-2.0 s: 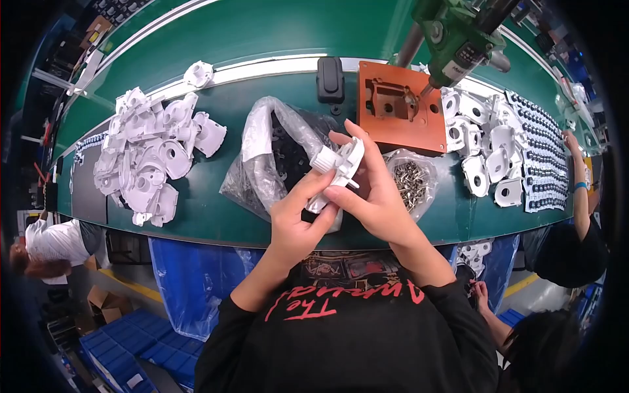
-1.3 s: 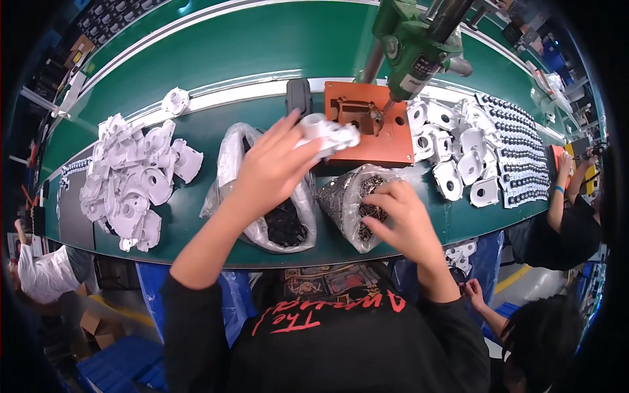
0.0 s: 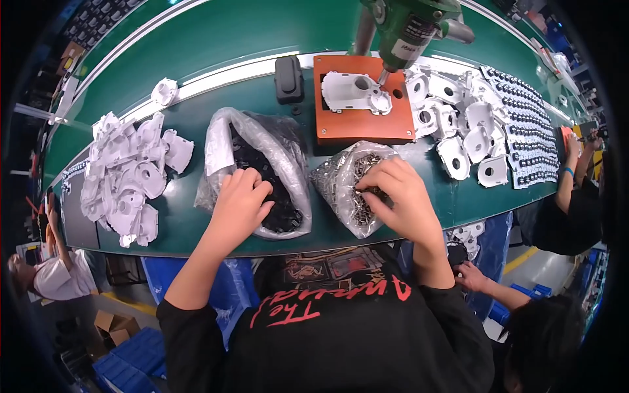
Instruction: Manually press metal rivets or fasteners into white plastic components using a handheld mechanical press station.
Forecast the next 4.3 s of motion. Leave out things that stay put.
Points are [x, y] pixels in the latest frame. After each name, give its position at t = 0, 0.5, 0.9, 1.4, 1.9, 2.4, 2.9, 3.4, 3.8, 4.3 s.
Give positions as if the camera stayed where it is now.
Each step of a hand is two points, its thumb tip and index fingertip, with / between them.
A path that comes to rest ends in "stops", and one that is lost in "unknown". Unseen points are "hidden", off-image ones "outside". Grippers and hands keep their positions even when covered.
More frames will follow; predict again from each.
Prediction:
small black plastic piece: hidden [264, 192] [350, 72] [378, 91] stops
metal rivet: hidden [377, 176] [388, 161] [411, 145] [405, 126] [383, 87] [382, 85] [383, 89] hidden hidden
left hand: [268, 205]/[268, 192] [266, 198]/[262, 192] [341, 68]/[338, 71] [375, 82]/[368, 76] [371, 84]/[369, 79] [358, 137]/[356, 105] [361, 138]/[357, 104] [361, 138]/[359, 105] [360, 138]/[358, 105] [371, 130]/[374, 94]
right hand: [371, 194]/[367, 185] [383, 180]/[382, 175] [397, 167]/[393, 151] [417, 149]/[410, 141] [411, 127]/[411, 116] [384, 88]/[387, 84] [384, 87]/[387, 82] [391, 99]/[385, 89] [468, 71]/[461, 57] unknown

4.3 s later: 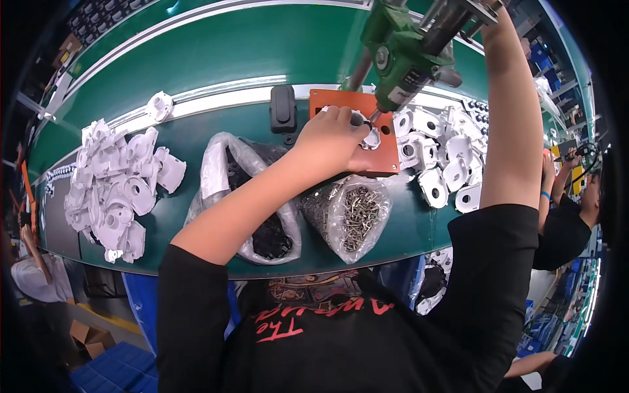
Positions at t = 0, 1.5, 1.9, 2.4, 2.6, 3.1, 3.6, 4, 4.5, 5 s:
white plastic housing assembly: [354, 128] [368, 127] [223, 54] [267, 31] stops
white plastic housing: [159, 106] [159, 106] [159, 106] [175, 97] [196, 97] [312, 207] [288, 207] [278, 198] [265, 189] [290, 160]
white plastic cover plate: hidden hidden hidden [436, 155] [443, 144] [379, 191] [312, 217] [304, 210] [289, 192] [305, 166]
left hand: [358, 164]/[364, 130] [364, 138]/[363, 111] [262, 67]/[243, 55] [173, 91]/[174, 88] [181, 90]/[193, 89] [293, 186]/[311, 172] [283, 188]/[304, 178] [275, 180]/[291, 170] [246, 191]/[253, 155] [301, 172]/[289, 134]
right hand: outside [481, 26]/[464, 20] [441, 156]/[449, 135] [435, 157]/[438, 154] [456, 150]/[455, 149] [397, 222]/[408, 205] [337, 242]/[331, 243] [329, 241]/[318, 234] [319, 233]/[304, 224] [343, 225]/[337, 216]

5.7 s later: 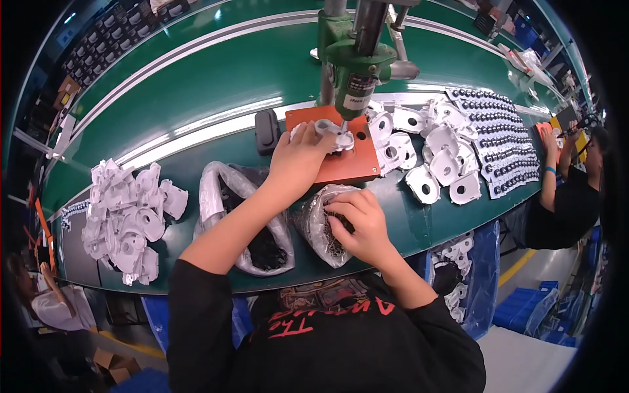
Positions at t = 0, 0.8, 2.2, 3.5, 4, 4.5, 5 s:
small black plastic piece: hidden hidden [329, 121] [336, 138] stops
left hand: [318, 148]/[326, 133] [265, 187]/[261, 175] [326, 113]/[321, 116] [320, 146]/[316, 140] [320, 164]/[324, 151] stops
right hand: [334, 218]/[331, 208] [336, 217]/[334, 208] [328, 218]/[327, 211] [353, 135]/[355, 130] [351, 135]/[355, 129] [360, 136]/[356, 132] [371, 164]/[355, 149]

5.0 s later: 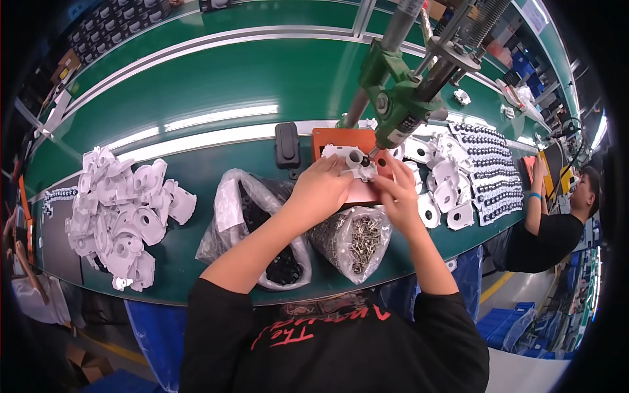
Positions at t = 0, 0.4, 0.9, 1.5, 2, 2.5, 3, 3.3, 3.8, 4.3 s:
white plastic housing: [350, 162] [354, 161] [346, 164] [357, 163] [240, 108] [285, 105] stops
white plastic cover plate: [350, 162] [352, 160] [337, 163] [346, 160] [245, 105] [260, 83] stops
white plastic housing: hidden hidden hidden hidden [143, 184] [151, 177] [158, 171] stops
white plastic housing: hidden hidden hidden hidden hidden hidden [140, 179] [298, 238] [329, 235] [325, 249]
white plastic cover plate: [429, 210] [429, 210] [429, 210] [429, 210] [424, 206] [430, 205] [411, 202] [322, 232] [335, 243] [322, 269]
press lever with red knob: [426, 25] [426, 25] [472, 170] [452, 75] [432, 19] [432, 19] [432, 19] [432, 19] hidden hidden
left hand: [343, 184]/[347, 174] [343, 182]/[348, 172] [342, 187]/[348, 173] [341, 167]/[345, 149] [280, 140]/[253, 101] [164, 191]/[151, 188] [148, 183]/[147, 177] [274, 219]/[282, 210] [314, 228]/[321, 216] [309, 242]/[310, 232]
right hand: [387, 188]/[376, 173] [466, 32]/[459, 21] [502, 237]/[480, 229] [456, 60]/[441, 53] [419, 220]/[428, 199] [425, 202]/[431, 195] [422, 197]/[392, 175] [319, 263]/[316, 183] [338, 237]/[329, 189] [332, 243]/[312, 189]

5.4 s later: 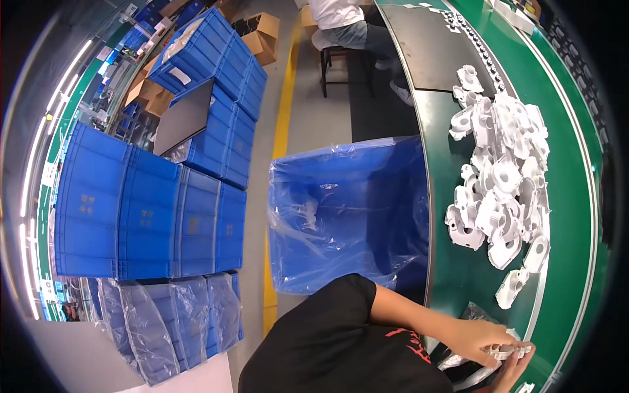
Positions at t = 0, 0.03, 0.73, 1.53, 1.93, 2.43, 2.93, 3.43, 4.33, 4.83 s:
white plastic housing: [504, 351] [504, 347] [499, 352] [484, 367] [488, 370] outside outside outside stops
white plastic cover plate: [511, 353] [511, 349] [502, 359] [488, 375] [492, 376] outside outside outside stops
left hand: [487, 364]/[512, 341] [487, 363]/[510, 341] [485, 360]/[497, 352] [474, 379]/[483, 365] [481, 376]/[481, 359] outside/[467, 391] outside outside [454, 359]/[461, 360] [450, 364]/[455, 364]
right hand: [514, 353]/[519, 344] [512, 348]/[520, 337] [498, 364]/[511, 346] [483, 375]/[500, 356] [484, 379]/[499, 361] outside outside outside outside outside

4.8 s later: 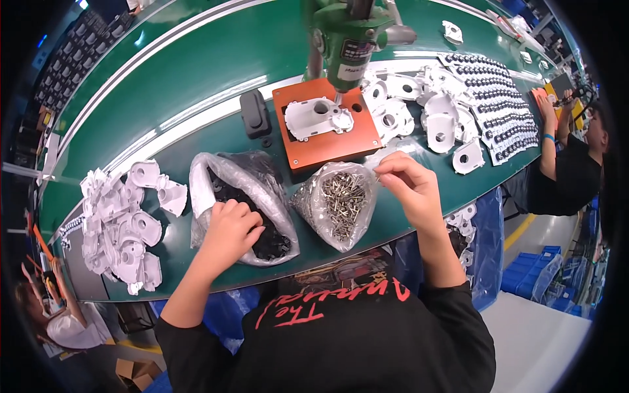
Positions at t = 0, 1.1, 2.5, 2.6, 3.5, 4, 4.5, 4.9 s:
white plastic housing: [316, 118] [316, 118] [318, 116] [321, 114] [311, 111] [312, 112] [313, 117] [328, 113]
white plastic cover plate: [316, 118] [316, 118] [318, 116] [321, 114] [311, 111] [312, 112] [313, 117] [328, 113]
metal rivet: [375, 175] [362, 120] [340, 109] [342, 106] hidden hidden hidden hidden
left hand: [258, 230]/[254, 226] [326, 104]/[327, 92] [317, 152]/[316, 131] [319, 154]/[319, 128] [306, 142]/[311, 125] [308, 141]/[311, 125] [313, 148]/[316, 132] [324, 139]/[325, 127]
right hand: [382, 179]/[377, 169] [367, 125]/[367, 121] [340, 108]/[341, 103] [340, 109]/[340, 103] [331, 124]/[326, 111] [330, 129]/[326, 112] [344, 144]/[342, 126] outside

